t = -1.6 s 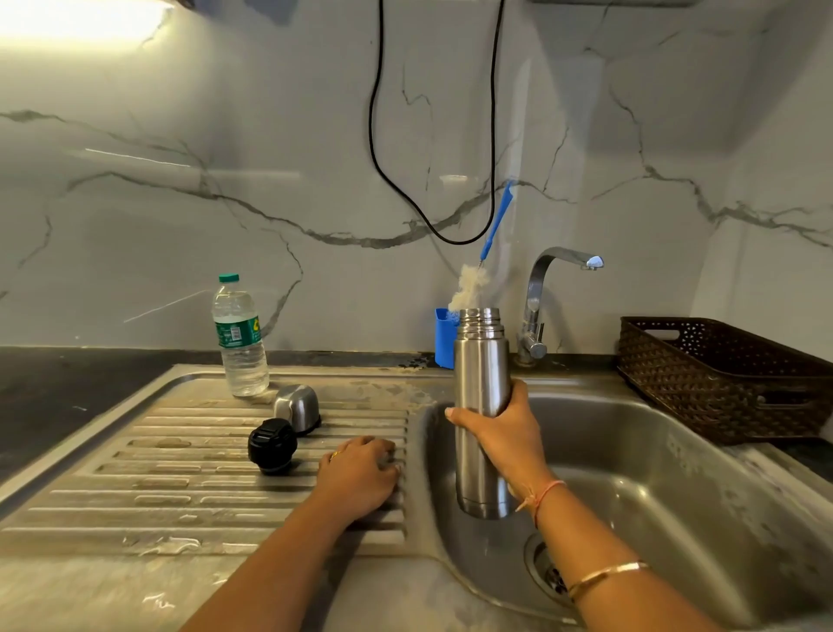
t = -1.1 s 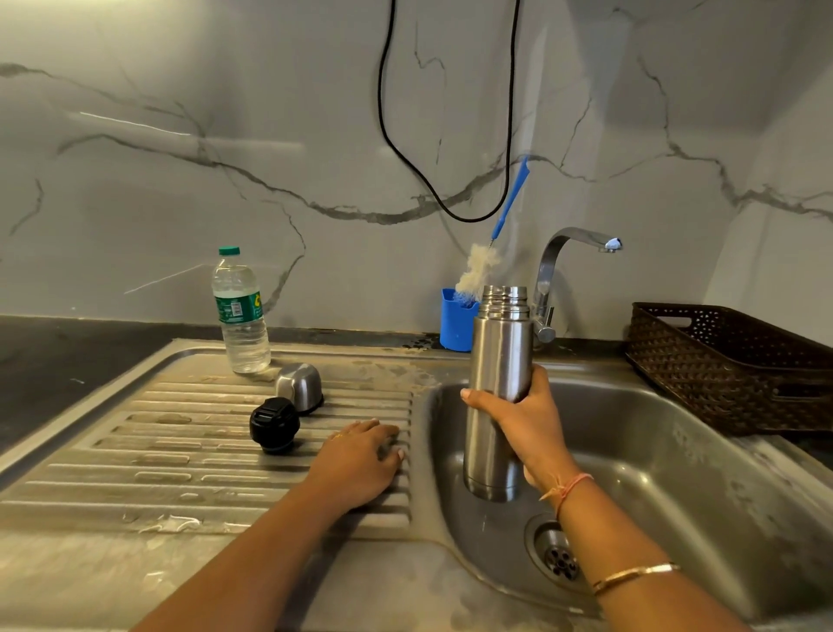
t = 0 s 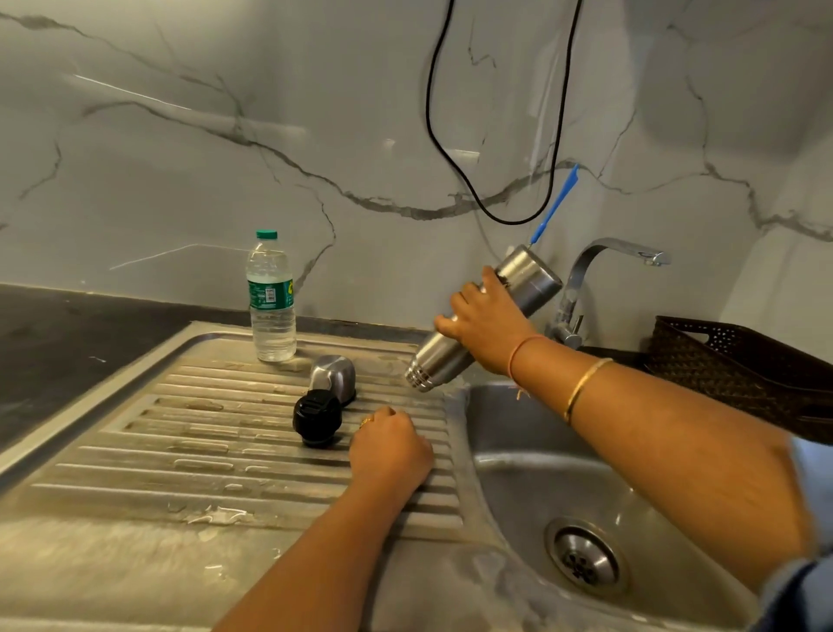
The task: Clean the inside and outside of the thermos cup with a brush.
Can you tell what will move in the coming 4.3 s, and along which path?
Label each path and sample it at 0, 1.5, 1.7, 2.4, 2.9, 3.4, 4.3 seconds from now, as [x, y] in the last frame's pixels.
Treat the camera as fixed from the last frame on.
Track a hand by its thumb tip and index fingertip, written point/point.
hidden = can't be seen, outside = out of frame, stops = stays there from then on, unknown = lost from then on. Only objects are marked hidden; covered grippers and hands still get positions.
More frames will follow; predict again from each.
stainless steel thermos: [484, 319] [417, 318] stops
blue and white bottle brush: [534, 241] [534, 241] [534, 241] [534, 241] [528, 252] [543, 228] [594, 242]
left hand: [419, 429]/[405, 424] [420, 429]/[405, 424] [422, 429]/[405, 426] [424, 428]/[410, 418] [426, 426]/[409, 405] [428, 426]/[408, 400] [427, 426]/[413, 413]
right hand: [469, 336]/[445, 311] [422, 356]/[369, 333] [419, 355]/[378, 332] [541, 269]/[539, 247] [556, 242]/[559, 222] [570, 198]/[578, 184] [624, 229]/[640, 234]

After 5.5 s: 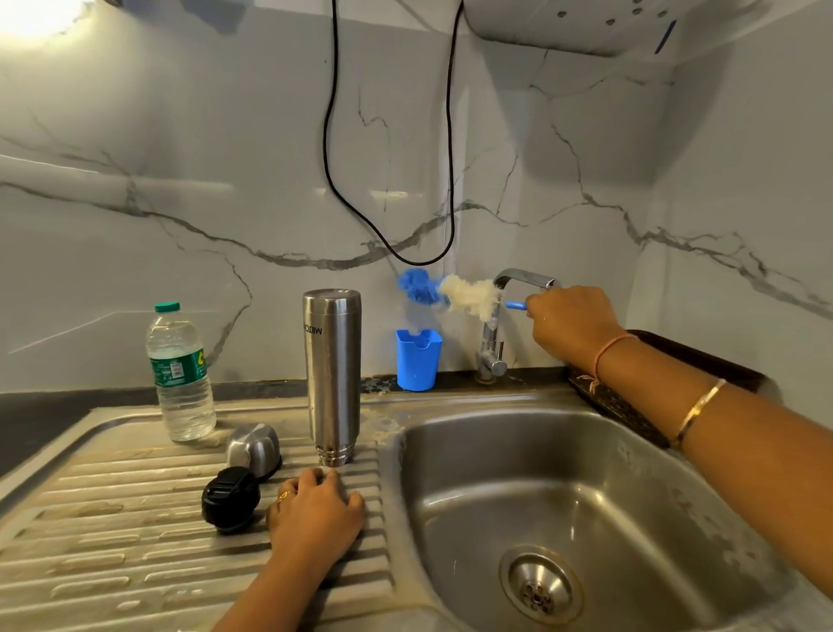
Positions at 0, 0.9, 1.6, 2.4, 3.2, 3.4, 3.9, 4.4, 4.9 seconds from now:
stainless steel thermos: [333, 375] [333, 375] [295, 264] [305, 226] [374, 325] [361, 366] [399, 338] [445, 390] [420, 382]
blue and white bottle brush: [496, 304] [536, 402] [536, 395] [516, 386] [522, 421] [512, 443] [506, 422] [537, 434] [508, 436]
left hand: [356, 483]/[340, 464] [380, 424]/[291, 380] [343, 258]/[305, 277] [355, 217]/[338, 246] [408, 315]/[395, 337] [397, 355]/[377, 376] [429, 328]/[412, 346] [481, 371]/[448, 388] [457, 372]/[421, 384]
right hand: [539, 306]/[536, 311] [550, 437]/[552, 459] [531, 430]/[561, 468] [534, 442]/[542, 464] [517, 454]/[542, 489] [520, 456]/[541, 494] [506, 447]/[519, 486] [528, 454]/[532, 438] [501, 469]/[518, 460]

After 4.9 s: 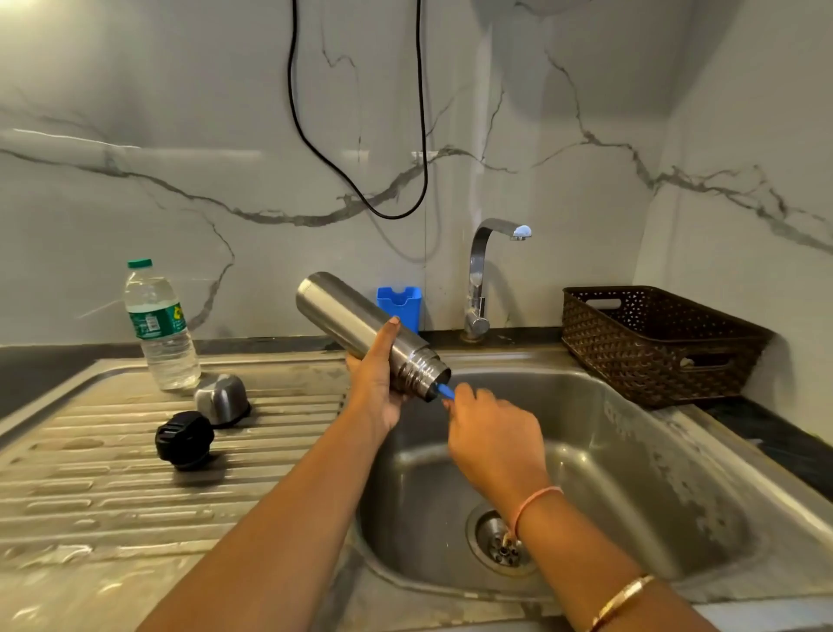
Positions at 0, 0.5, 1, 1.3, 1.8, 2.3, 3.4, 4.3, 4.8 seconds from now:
stainless steel thermos: [372, 335] [366, 329] [341, 317] [352, 321] [363, 305] [345, 295] [346, 314] [344, 314] [330, 321]
blue and white bottle brush: [441, 387] [437, 385] [418, 359] [412, 386] [414, 377] [409, 371] [410, 371] [410, 380] [402, 377]
left hand: [407, 324]/[380, 337] [405, 321]/[374, 335] [394, 301]/[365, 323] [398, 317]/[351, 329] [401, 311]/[358, 312] [391, 301]/[343, 304] [389, 311]/[345, 321] [389, 314]/[343, 324] [375, 314]/[329, 332]
right hand: [448, 422]/[465, 413] [442, 390]/[449, 390] [425, 364]/[426, 348] [411, 373]/[404, 400] [421, 371]/[412, 401] [419, 379]/[417, 391] [412, 373]/[419, 361] [425, 386]/[432, 402] [407, 388]/[414, 385]

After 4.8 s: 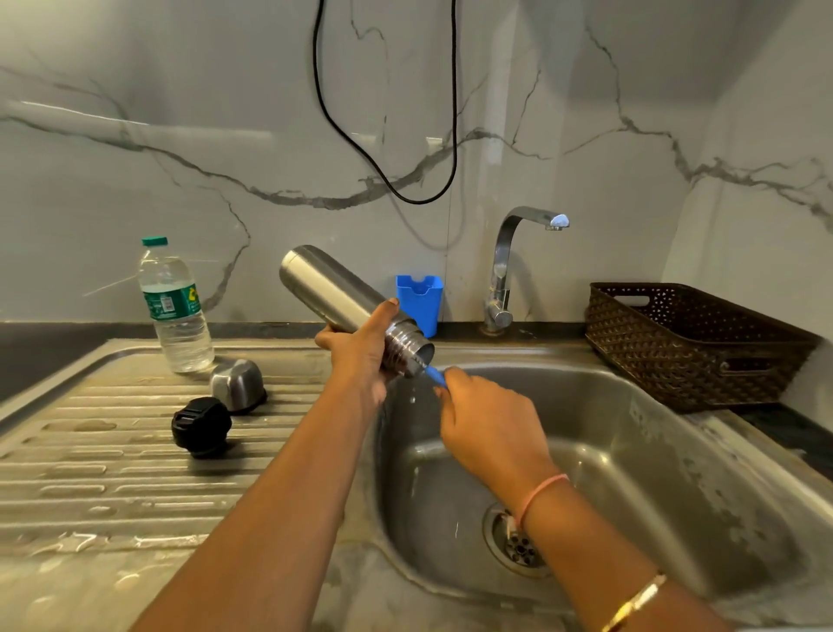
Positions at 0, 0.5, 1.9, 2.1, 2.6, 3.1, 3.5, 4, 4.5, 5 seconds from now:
stainless steel thermos: [355, 309] [339, 310] [314, 279] [318, 270] [327, 278] [340, 257] [332, 262] [324, 271] [337, 267] [312, 261]
blue and white bottle brush: [431, 371] [414, 364] [418, 351] [416, 366] [442, 374] [445, 372] [443, 364] [450, 354] [450, 378] [462, 396]
left hand: [402, 304]/[352, 320] [387, 304]/[339, 323] [365, 276]/[315, 293] [368, 277]/[315, 288] [381, 284]/[323, 292] [390, 268]/[334, 271] [382, 265]/[332, 276] [379, 269]/[330, 288] [385, 275]/[338, 290] [360, 264]/[316, 283]
right hand: [436, 383]/[442, 380] [436, 380]/[443, 398] [443, 373]/[445, 386] [441, 383]/[430, 416] [470, 399]/[463, 421] [476, 390]/[475, 429] [460, 381]/[474, 417] [484, 384]/[484, 390] [465, 395]/[476, 428] [481, 415]/[485, 449]

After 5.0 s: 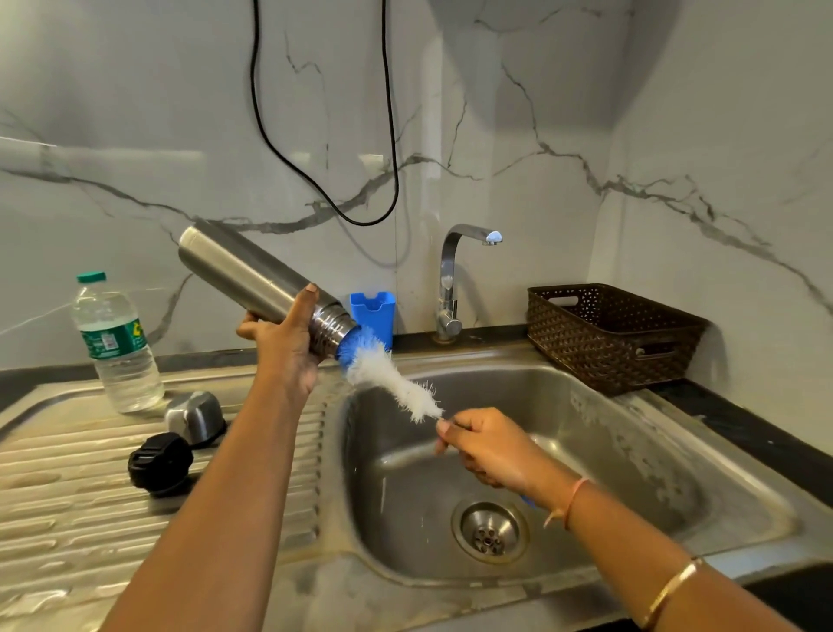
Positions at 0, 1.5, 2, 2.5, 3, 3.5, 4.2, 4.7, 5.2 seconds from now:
stainless steel thermos: [267, 288] [314, 274] [351, 217] [344, 190] [331, 181] [354, 333] [362, 352] [364, 350] [381, 367]
blue and white bottle brush: [420, 403] [478, 406] [499, 380] [497, 371] [528, 365] [507, 362] [424, 274] [418, 252] [482, 291]
left hand: [315, 288]/[272, 308] [365, 288]/[316, 293] [398, 232]/[350, 240] [393, 203]/[340, 208] [387, 225]/[311, 193] [416, 367]/[357, 350] [417, 382]/[349, 358] [416, 382]/[345, 357] [425, 392]/[375, 376]
right hand: [439, 418]/[446, 448] [496, 413]/[510, 445] [512, 388]/[522, 424] [511, 395]/[515, 425] [533, 391]/[535, 415] [528, 388]/[528, 404] [453, 264]/[454, 270] [440, 240]/[443, 243] [507, 303]/[515, 320]

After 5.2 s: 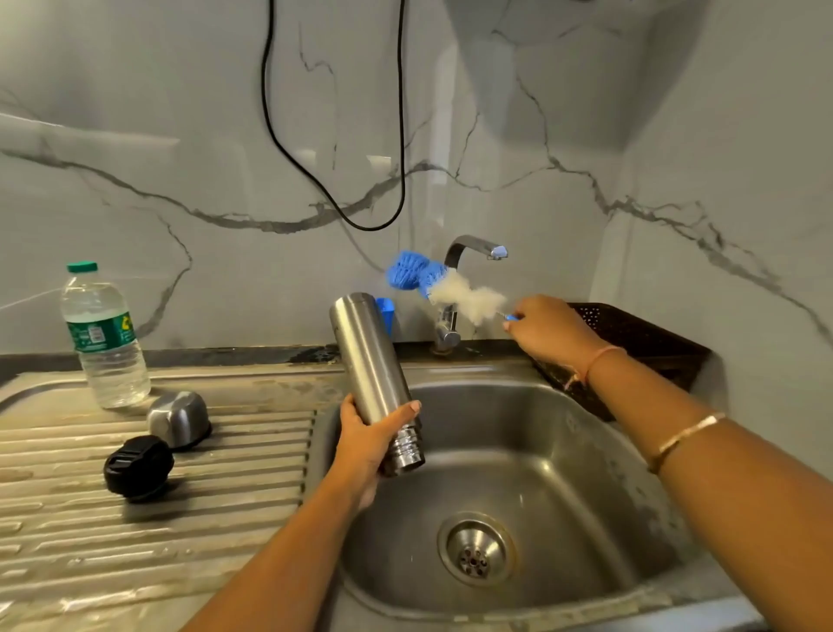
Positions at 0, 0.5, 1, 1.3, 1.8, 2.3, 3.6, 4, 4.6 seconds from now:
stainless steel thermos: [376, 378] [381, 383] [428, 391] [412, 378] [422, 388] [414, 394] [332, 367] [333, 364] [309, 365]
blue and white bottle brush: [484, 306] [524, 458] [531, 432] [542, 408] [549, 423] [530, 427] [464, 440] [455, 437] [428, 484]
left hand: [420, 407]/[369, 387] [413, 430]/[389, 406] [455, 432]/[424, 417] [408, 393]/[416, 405] [432, 415]/[438, 417] [435, 420]/[436, 420] [408, 396]/[366, 379] [404, 392]/[360, 383] [387, 386]/[338, 397]
right hand: [509, 320]/[516, 338] [563, 473]/[533, 439] [571, 450]/[542, 418] [569, 432]/[547, 413] [571, 450]/[557, 461] [551, 458]/[530, 462] [468, 479]/[462, 470] [459, 469]/[456, 452] [428, 520]/[424, 502]

